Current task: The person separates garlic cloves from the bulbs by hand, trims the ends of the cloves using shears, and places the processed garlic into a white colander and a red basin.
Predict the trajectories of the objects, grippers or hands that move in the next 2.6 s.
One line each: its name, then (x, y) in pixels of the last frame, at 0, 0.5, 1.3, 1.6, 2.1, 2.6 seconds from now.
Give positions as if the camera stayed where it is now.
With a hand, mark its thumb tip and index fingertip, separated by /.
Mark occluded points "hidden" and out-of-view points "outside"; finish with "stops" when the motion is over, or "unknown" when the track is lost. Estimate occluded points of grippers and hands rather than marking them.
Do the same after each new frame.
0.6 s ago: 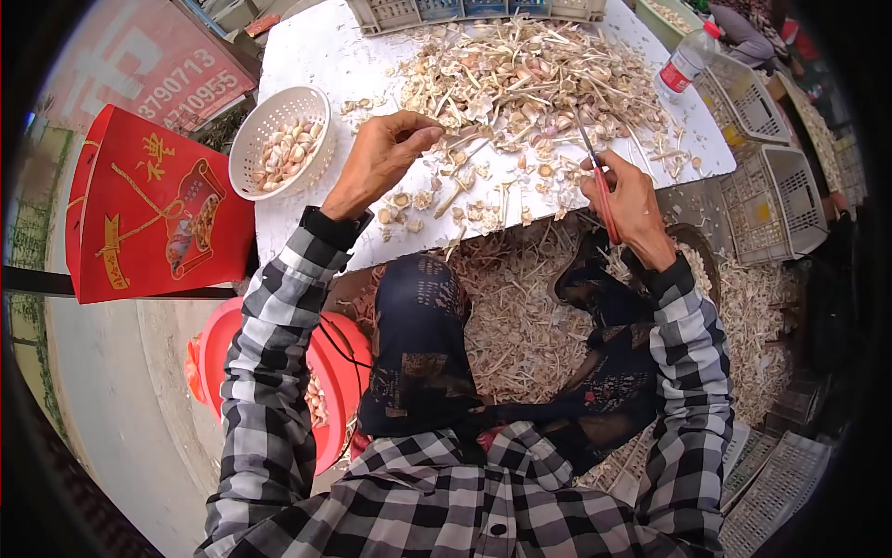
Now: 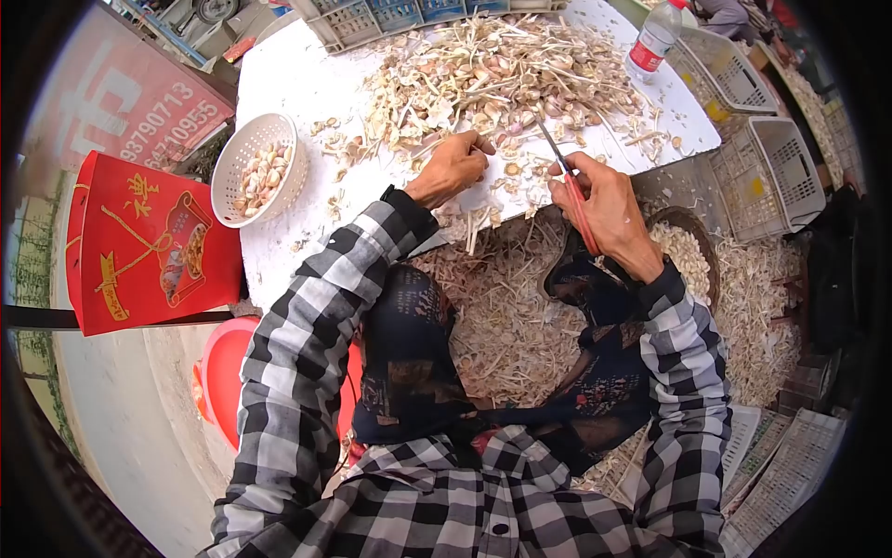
red-handled shears: (569, 179) (580, 176) (635, 168) (648, 145) (654, 151) (654, 151)
garlic clove: hidden hidden hidden (404, 143) (467, 154) (497, 169)
left hand: (482, 159)/(488, 161) (491, 164)/(487, 152) (401, 130)/(409, 138) (398, 128)/(409, 127) (474, 130)/(484, 127) (493, 151)/(511, 154)
right hand: (559, 186)/(561, 177) (571, 188)/(571, 179) (636, 173)/(642, 160) (657, 159)/(655, 144) (593, 121)/(594, 117) (571, 126)/(569, 116)

